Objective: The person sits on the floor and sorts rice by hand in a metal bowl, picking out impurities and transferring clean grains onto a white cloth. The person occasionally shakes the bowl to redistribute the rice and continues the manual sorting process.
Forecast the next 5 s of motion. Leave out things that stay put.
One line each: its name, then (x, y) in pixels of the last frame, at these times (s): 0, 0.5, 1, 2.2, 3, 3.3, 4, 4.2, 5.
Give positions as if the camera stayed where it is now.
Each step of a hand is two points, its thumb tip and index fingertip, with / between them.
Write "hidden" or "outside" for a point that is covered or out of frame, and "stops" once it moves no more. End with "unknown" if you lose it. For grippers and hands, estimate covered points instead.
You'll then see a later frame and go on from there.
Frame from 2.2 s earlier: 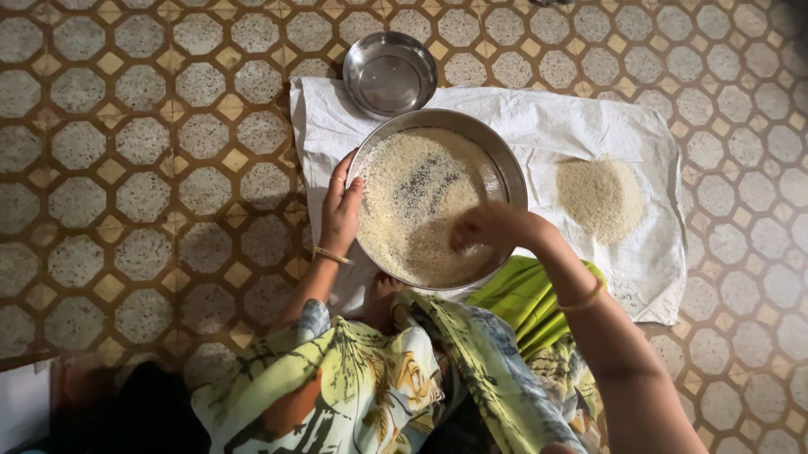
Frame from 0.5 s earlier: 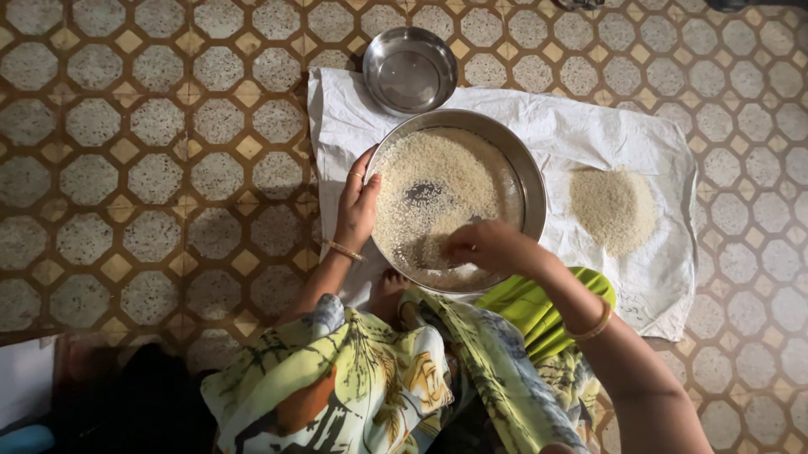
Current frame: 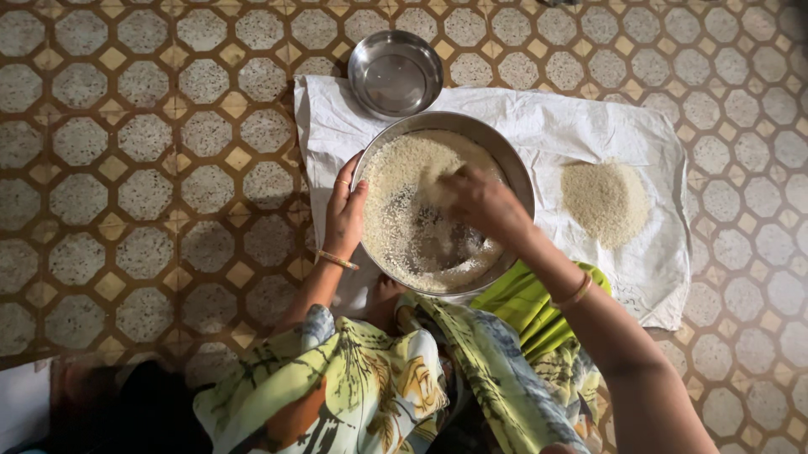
right hand: (468, 187)/(453, 184) (489, 207)/(477, 205) (483, 202)/(471, 200) (417, 186)/(415, 157) (431, 184)/(422, 172) (405, 222)/(392, 222) (413, 243)/(395, 236) (447, 216)/(432, 204) (437, 117)/(427, 112)

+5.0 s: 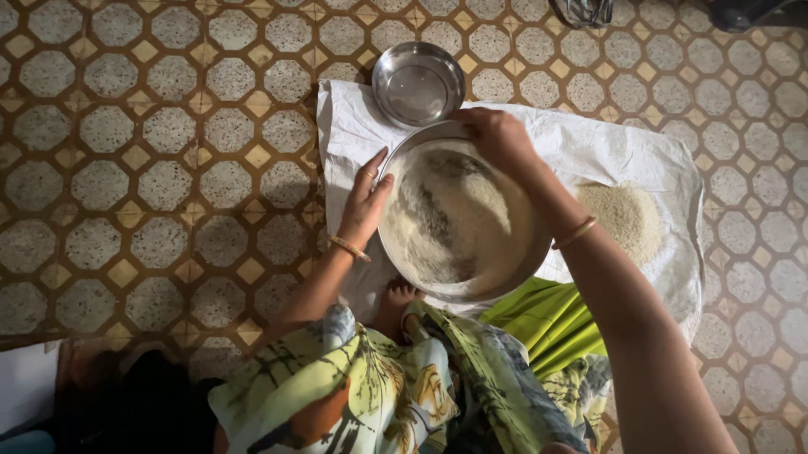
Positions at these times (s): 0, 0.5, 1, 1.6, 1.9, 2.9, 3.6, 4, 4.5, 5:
right hand: (461, 125)/(451, 120) (407, 194)/(419, 156) (447, 214)/(440, 189) (440, 236)/(437, 213) (528, 191)/(542, 160) (410, 233)/(377, 227) (431, 252)/(409, 253) (522, 213)/(500, 196) (492, 203)/(492, 178) (503, 190)/(489, 170)

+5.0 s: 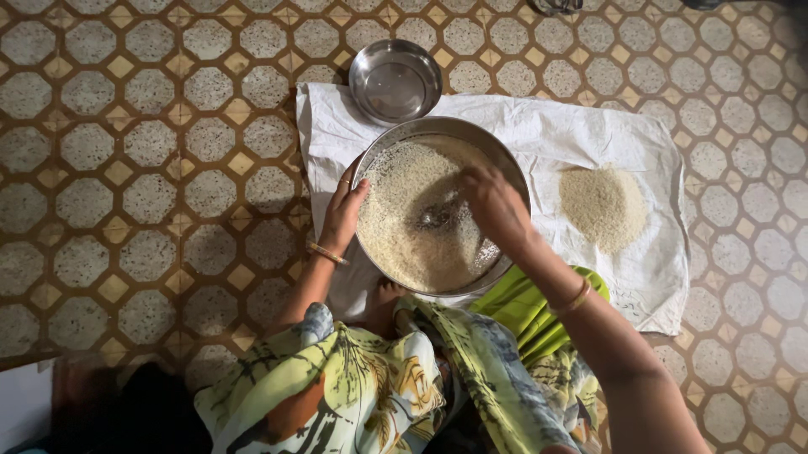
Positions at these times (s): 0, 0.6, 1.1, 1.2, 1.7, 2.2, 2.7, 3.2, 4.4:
left hand: (363, 180)/(361, 155) (360, 182)/(359, 158) (361, 184)/(360, 160) (360, 182)/(359, 159) (362, 184)/(358, 161) (354, 184)/(352, 163) (363, 178)/(346, 151) (358, 197)/(350, 172) (357, 198)/(350, 171)
right hand: (481, 183)/(466, 164) (457, 188)/(449, 176) (453, 171)/(444, 157) (441, 170)/(444, 143) (421, 234)/(406, 227) (442, 219)/(434, 212) (496, 201)/(489, 179) (486, 189)/(489, 175) (439, 208)/(421, 194)

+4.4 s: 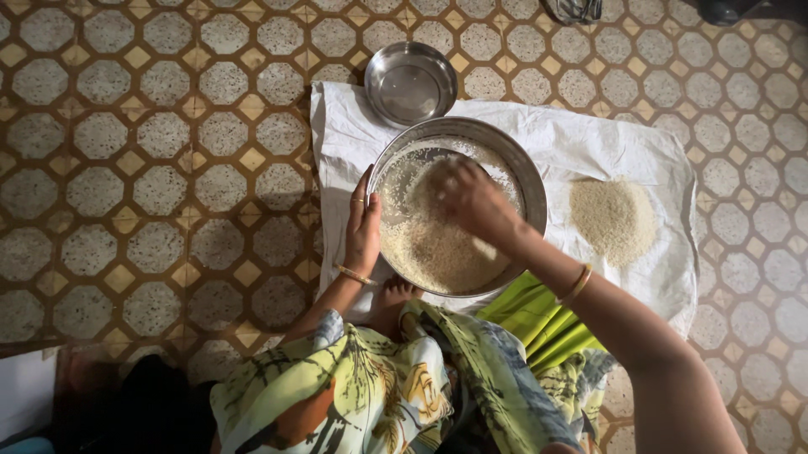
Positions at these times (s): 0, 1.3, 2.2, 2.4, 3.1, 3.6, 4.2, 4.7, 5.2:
right hand: (453, 210)/(436, 195) (394, 201)/(399, 195) (402, 166)/(400, 159) (419, 201)/(416, 199) (484, 175)/(476, 169) (432, 233)/(425, 229) (484, 269)/(476, 270) (466, 196)/(468, 166) (484, 192)/(471, 191)

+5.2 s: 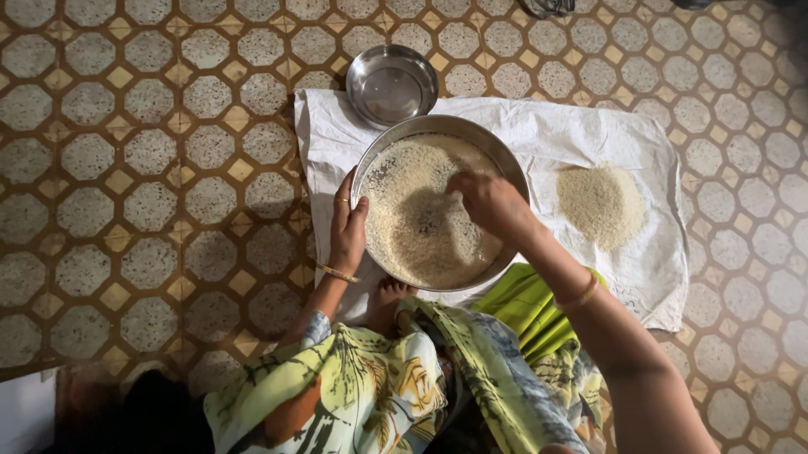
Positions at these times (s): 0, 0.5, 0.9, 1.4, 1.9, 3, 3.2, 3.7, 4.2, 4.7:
round steel sieve: (441, 203) (439, 206) (436, 204) (438, 204) (436, 204) (437, 205) (434, 201) (541, 136) (696, 188) (652, 171)
left hand: (364, 199)/(352, 172) (362, 201)/(349, 171) (360, 197)/(347, 168) (362, 200)/(349, 170) (361, 200)/(348, 171) (355, 192)/(350, 169) (352, 189)/(347, 162) (396, 156)/(392, 126) (413, 219)/(395, 181) (409, 208)/(393, 182)
right hand: (466, 191)/(454, 191) (399, 281)/(384, 269) (452, 223)/(448, 206) (432, 199)/(431, 196) (416, 197)/(421, 196) (497, 210)/(530, 167) (515, 211)/(540, 185) (574, 214)/(563, 210) (646, 229)/(692, 242) (625, 226)/(682, 230)

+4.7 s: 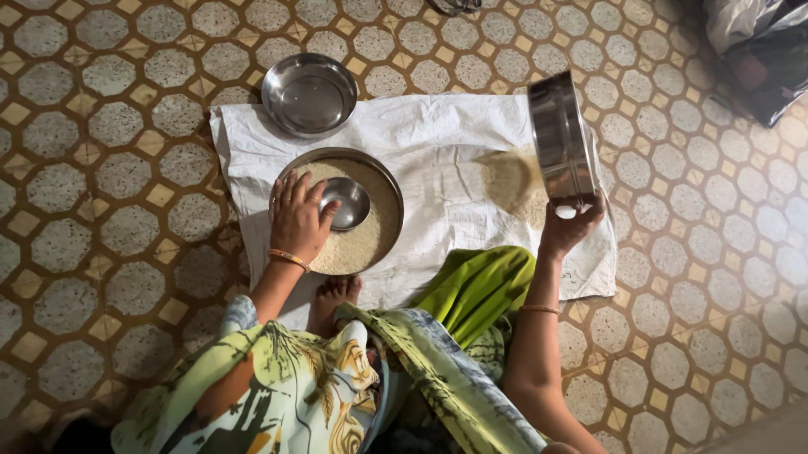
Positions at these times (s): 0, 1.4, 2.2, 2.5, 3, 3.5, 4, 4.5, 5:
round steel sieve: (562, 141) (249, 124) (225, 130) (229, 139) (223, 142) (333, 172) (357, 196) (363, 195) (362, 206)
small steel scoop bowl: (342, 203) (346, 207) (329, 213) (354, 198) (362, 202) (351, 149) (349, 160) hidden hidden
left hand: (338, 202)/(321, 181) (220, 208)/(229, 192) (199, 205)/(198, 197) (204, 208)/(185, 201) (210, 212)/(176, 202) (283, 219)/(266, 190) (298, 229)/(290, 202) (296, 222)/(281, 193) (286, 217)/(265, 183)
right hand: (549, 196)/(596, 190) (364, 186)/(356, 170) (334, 222)/(325, 201) (362, 206)/(354, 193) (379, 190)/(379, 196) (381, 152)/(374, 111) (367, 160)/(367, 154) (419, 189)/(420, 183) (454, 190)/(432, 186)

